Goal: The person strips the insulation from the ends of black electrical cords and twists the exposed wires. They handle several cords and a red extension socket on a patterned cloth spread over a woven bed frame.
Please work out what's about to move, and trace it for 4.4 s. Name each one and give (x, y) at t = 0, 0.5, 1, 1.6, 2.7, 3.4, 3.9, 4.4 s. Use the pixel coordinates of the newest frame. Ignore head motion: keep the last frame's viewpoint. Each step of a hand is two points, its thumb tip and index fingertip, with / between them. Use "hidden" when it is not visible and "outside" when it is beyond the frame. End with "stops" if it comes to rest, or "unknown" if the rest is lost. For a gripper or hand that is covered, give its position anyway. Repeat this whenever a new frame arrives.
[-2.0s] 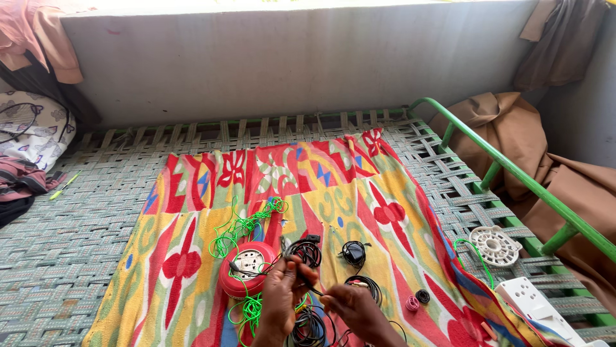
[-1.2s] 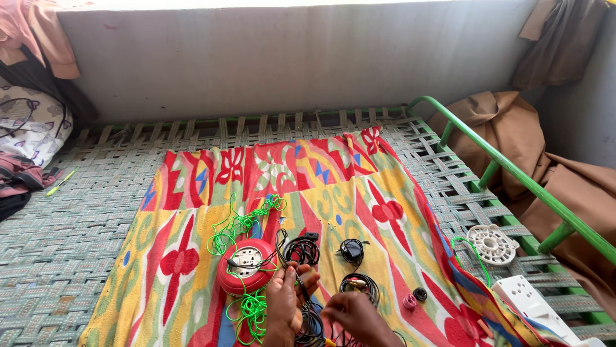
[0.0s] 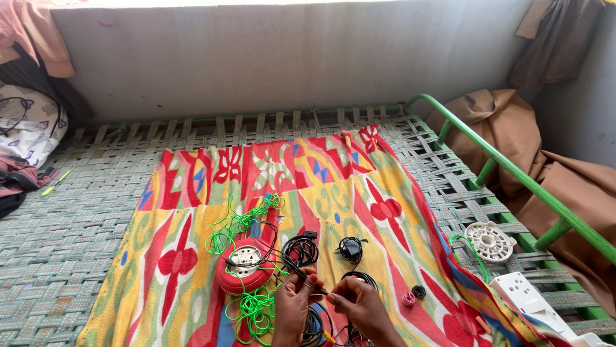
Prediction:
black AV cable with colored plugs: (299, 276) (298, 275) (290, 271) (291, 276) (284, 274) (280, 273) (299, 281) (303, 280)
left hand: (313, 274)/(316, 272) (303, 268)/(305, 271) (289, 261)/(293, 262) (270, 255)/(276, 253) (266, 255)/(272, 254) (243, 255)/(248, 252) (262, 287)/(270, 288) (310, 270)/(323, 274)
right hand: (330, 295)/(334, 297) (331, 319)/(326, 330) (310, 326)/(313, 323) (344, 273)/(349, 269) (324, 323)/(328, 322) (333, 312)/(341, 312) (349, 284)/(350, 285) (325, 311)/(315, 311)

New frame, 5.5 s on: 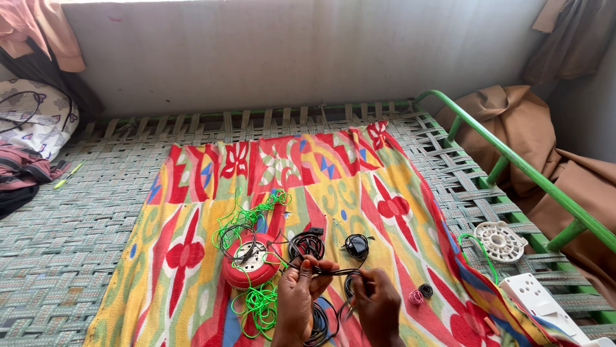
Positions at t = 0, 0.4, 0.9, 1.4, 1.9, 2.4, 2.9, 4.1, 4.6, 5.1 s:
black AV cable with colored plugs: (308, 271) (300, 264) (295, 259) (294, 262) (298, 262) (285, 260) (278, 261) (295, 256) (286, 252) (290, 265)
left hand: (304, 261)/(314, 264) (294, 255)/(303, 257) (294, 250)/(304, 252) (296, 254)/(303, 251) (304, 261)/(310, 255) (286, 254)/(285, 245) (286, 261)/(285, 255) (302, 260)/(311, 259) (286, 253)/(293, 249) (289, 260)/(296, 257)
right hand: (354, 280)/(359, 281) (326, 316)/(326, 303) (331, 310)/(337, 309) (335, 306)/(334, 306) (338, 328)/(338, 327) (315, 345)/(311, 330) (338, 313)/(338, 308) (337, 313)/(332, 308) (341, 301)/(345, 295) (362, 276)/(362, 277)

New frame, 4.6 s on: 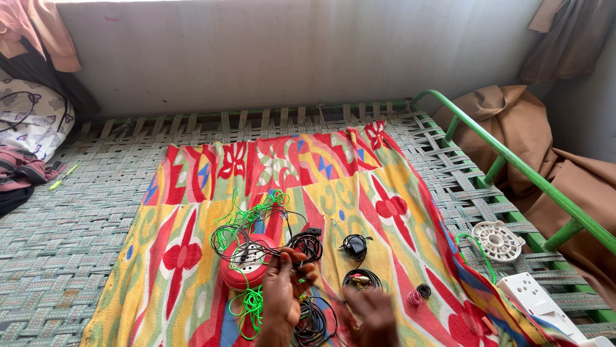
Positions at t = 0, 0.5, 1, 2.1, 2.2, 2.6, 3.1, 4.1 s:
black AV cable with colored plugs: (283, 255) (288, 268) (283, 256) (294, 254) (294, 254) (280, 260) (265, 246) (264, 245)
left hand: (283, 256)/(290, 253) (286, 263)/(293, 260) (281, 251)/(288, 248) (313, 263)/(313, 263) (310, 261)/(310, 259) (267, 250)/(268, 250) (276, 240)/(275, 241) (281, 239)/(279, 235)
right hand: (339, 304)/(342, 298) (359, 279)/(359, 280) (333, 317)/(332, 317) (329, 320)/(332, 316) (327, 331)/(330, 322) (364, 285)/(374, 278) (350, 322)/(351, 329) (338, 324)/(336, 304)

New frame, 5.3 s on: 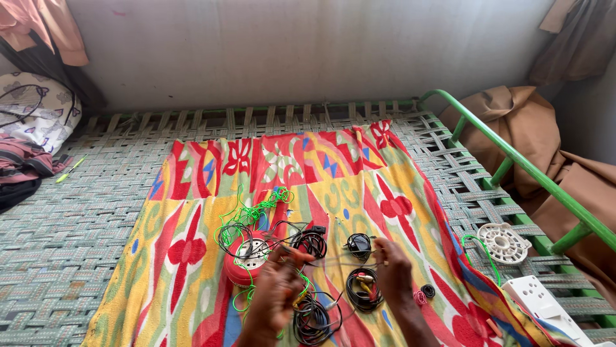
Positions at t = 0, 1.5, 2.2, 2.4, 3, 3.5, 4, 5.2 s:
black AV cable with colored plugs: (289, 258) (299, 275) (300, 276) stops
left hand: (294, 252)/(294, 256) (322, 280)/(328, 288) (339, 293)/(343, 299) (338, 294)/(337, 303) (332, 298)/(341, 290) (341, 291)/(342, 294) (335, 288)/(339, 297) (338, 291)/(344, 287)
right hand: (376, 246)/(376, 240) (361, 282)/(367, 281) (350, 297)/(349, 285) (346, 310)/(340, 294) (351, 302)/(348, 299) (355, 293)/(350, 290) (350, 300)/(343, 298) (360, 290)/(351, 288)

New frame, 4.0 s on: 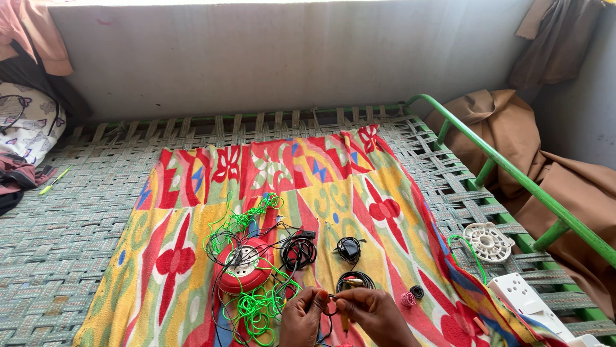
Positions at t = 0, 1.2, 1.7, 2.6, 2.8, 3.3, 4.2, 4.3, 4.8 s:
left hand: (324, 293)/(329, 302) (327, 296)/(334, 291) (330, 300)/(329, 298) (336, 298)/(340, 295) (332, 296)/(333, 291) (325, 292)/(329, 289) (328, 300)/(332, 295) (330, 300)/(334, 297) (335, 306)/(333, 292)
right hand: (339, 304)/(332, 302) (349, 294)/(340, 292) (343, 303)/(336, 304) (343, 293)/(344, 289) (337, 300)/(337, 288) (332, 327)/(325, 298) (340, 297)/(336, 295) (342, 302)/(341, 289) (349, 293)/(348, 292)

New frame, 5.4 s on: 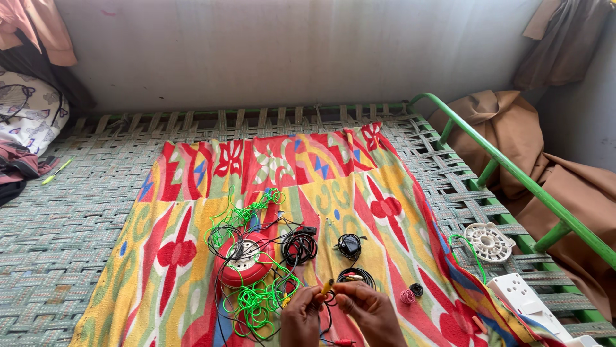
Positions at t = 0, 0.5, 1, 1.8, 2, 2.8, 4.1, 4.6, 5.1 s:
left hand: (322, 294)/(323, 289) (329, 292)/(328, 292) (331, 291)/(329, 292) (333, 291)/(337, 285) (343, 292)/(345, 285) (341, 295)/(345, 288) (339, 284)/(337, 275) stops
right hand: (341, 300)/(335, 290) (337, 300)/(338, 295) (343, 296)/(339, 295) (354, 285)/(352, 279) (357, 285)/(355, 280) (360, 291)/(355, 284) (355, 281)/(352, 274) (350, 284)/(348, 276) (350, 285)/(350, 280)

